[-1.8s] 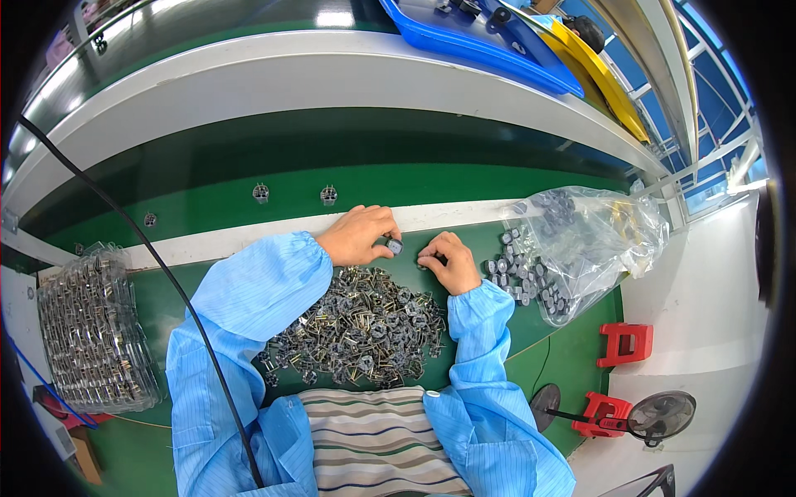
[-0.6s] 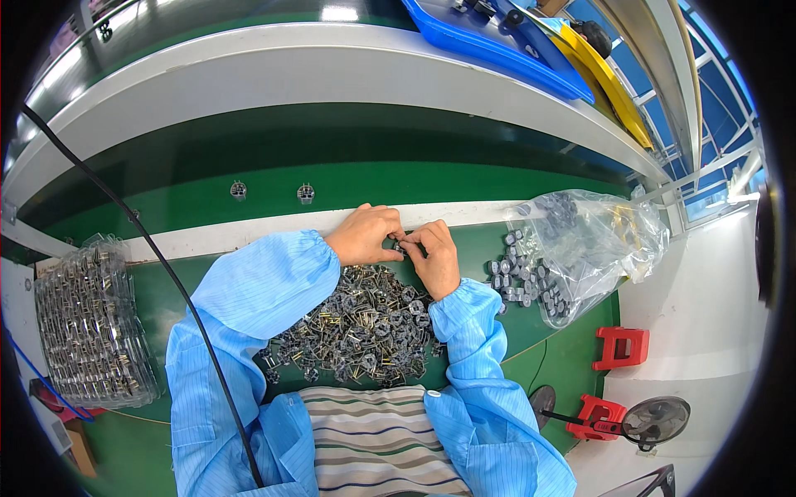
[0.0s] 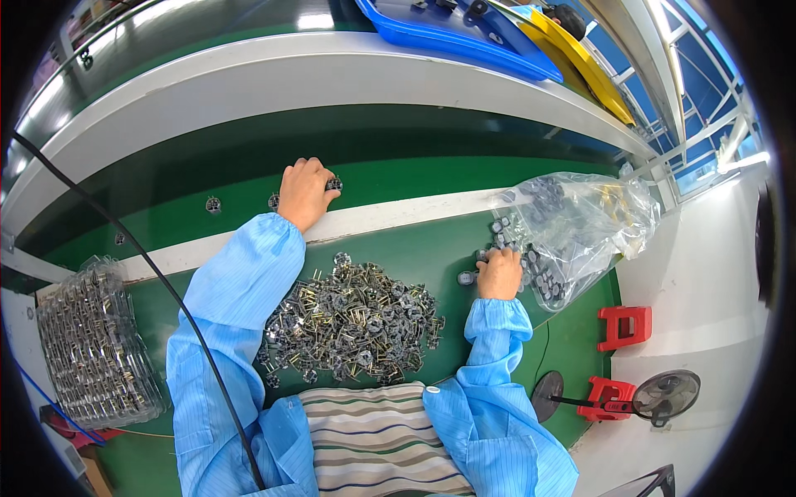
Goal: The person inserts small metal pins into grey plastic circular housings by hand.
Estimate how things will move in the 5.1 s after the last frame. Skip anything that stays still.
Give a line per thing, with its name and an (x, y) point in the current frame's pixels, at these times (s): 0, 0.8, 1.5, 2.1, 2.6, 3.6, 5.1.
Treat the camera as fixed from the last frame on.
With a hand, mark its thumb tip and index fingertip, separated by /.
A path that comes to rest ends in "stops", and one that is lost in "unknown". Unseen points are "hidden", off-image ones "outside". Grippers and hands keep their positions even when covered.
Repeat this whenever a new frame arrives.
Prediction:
grey round plastic housing: (333, 186) (285, 190) stops
grey round plastic housing: hidden (386, 232) (371, 240) (389, 233) (383, 238) (371, 214) (292, 192)
grey round plastic housing: hidden (369, 226) (350, 238) (375, 229) (368, 234) hidden (377, 241)
metal pin insert: hidden hidden hidden (408, 251) (394, 243) (379, 214) hidden
left hand: (334, 194)/(332, 179) (386, 247)/(394, 223) (389, 249)/(398, 232) (385, 249)/(391, 231) (384, 254)/(384, 236) (380, 229)/(376, 213) (383, 257)/(380, 238)
right hand: (481, 262)/(489, 255) (394, 290)/(394, 284) (404, 298)/(406, 293) (409, 259)/(416, 254) (397, 242)/(402, 237) (388, 260)/(392, 254) (389, 244)/(395, 241)

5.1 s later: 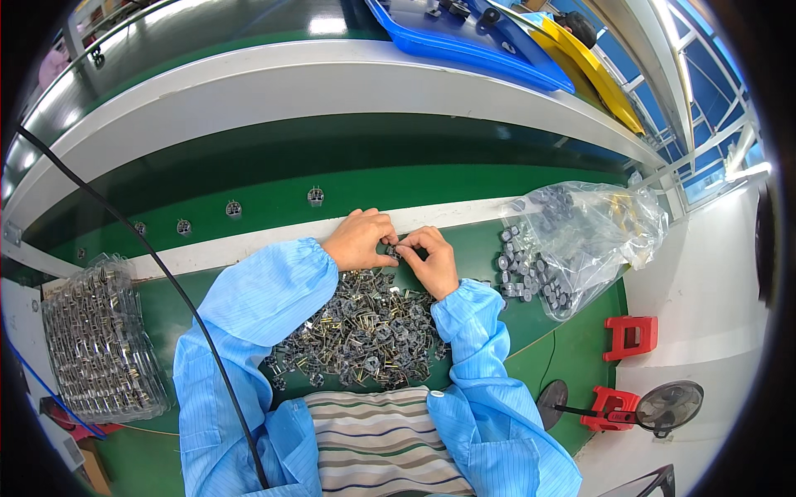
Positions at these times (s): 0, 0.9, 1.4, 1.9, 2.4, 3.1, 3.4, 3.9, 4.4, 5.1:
grey round plastic housing: (391, 251) (401, 248) (366, 224) (329, 198) stops
grey round plastic housing: hidden hidden (467, 278) (448, 285) (399, 247) (399, 244) (397, 236) (398, 237) (398, 240) (400, 249)
grey round plastic housing: hidden hidden (457, 287) (441, 272) (385, 239) (384, 239) (381, 234) (382, 235) (382, 236) (386, 245)
grey round plastic housing: hidden hidden (487, 277) (457, 242) stops
metal pin insert: hidden hidden hidden hidden hidden hidden hidden hidden (404, 282) (425, 259)
left hand: (393, 264)/(391, 245) (392, 260)/(388, 242) (367, 209)/(367, 188) (393, 250)/(398, 233) (391, 256)/(398, 237) (395, 254)/(399, 237) (391, 245)/(393, 229) (393, 247)/(394, 231) (394, 251)/(395, 234) (397, 259)/(398, 244)
right hand: (399, 251)/(405, 248) (417, 255)/(423, 240) (478, 280)/(478, 275) (450, 294)/(445, 269) (405, 273)/(402, 263) (422, 257)/(424, 251) (406, 277)/(405, 270) (414, 276)/(415, 272) (411, 287)/(409, 276) (430, 260)/(431, 256)

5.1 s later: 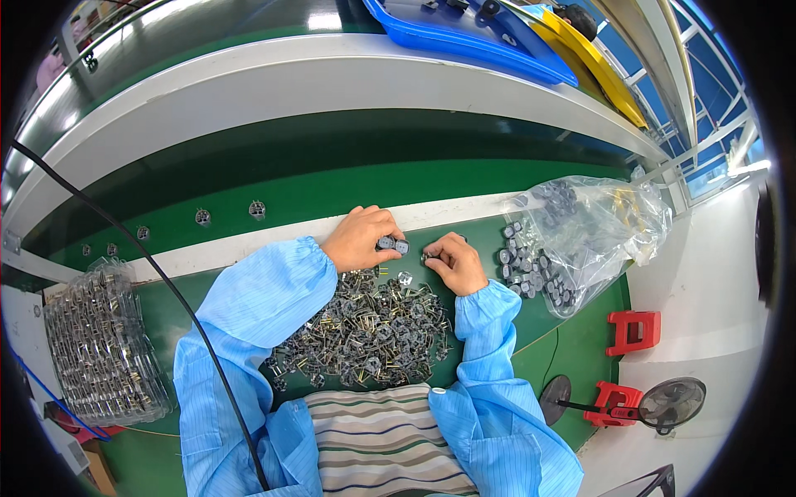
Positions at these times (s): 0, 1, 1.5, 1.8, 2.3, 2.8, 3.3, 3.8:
grey round plastic housing: (400, 246) (402, 250) (401, 250) (401, 250) (399, 249) (398, 248) (398, 249) (376, 202)
grey round plastic housing: (386, 242) (387, 244) (387, 245) (387, 245) (386, 245) (386, 245) (386, 246) (370, 248)
metal pin insert: (425, 256) (420, 253) (415, 253) (426, 254) (427, 255) (403, 246) (402, 247) (379, 199)
right hand: (431, 257)/(431, 252) (427, 260)/(422, 252) (425, 257)/(418, 248) (431, 254)/(429, 245) (429, 256)/(428, 251) (409, 246)/(412, 241) (409, 247)/(413, 245) (410, 282)/(410, 273)

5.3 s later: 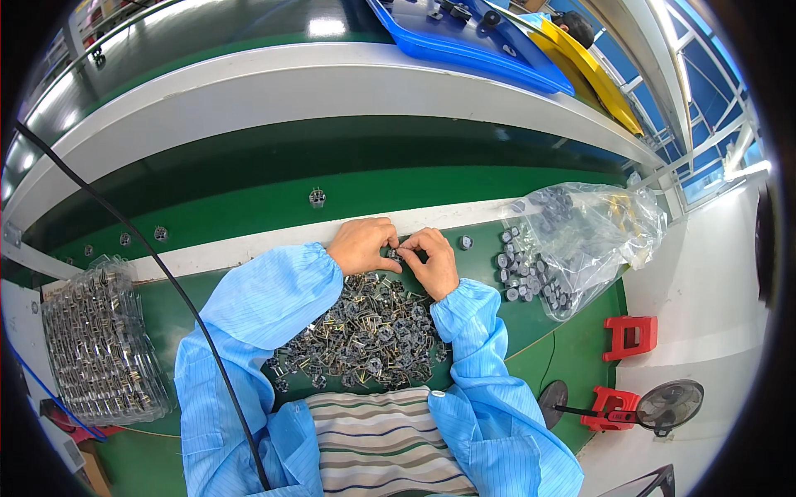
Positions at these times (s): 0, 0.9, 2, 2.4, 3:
grey round plastic housing: (392, 253) (390, 251) (331, 198) stops
left hand: (398, 271)/(389, 246) (396, 265)/(391, 243) (278, 331)/(277, 290) (271, 395)/(295, 388) (229, 424)/(250, 414)
right hand: (401, 252)/(408, 250) (405, 252)/(410, 247) (470, 318)/(473, 308) (428, 366)/(455, 354) (433, 369)/(465, 322)

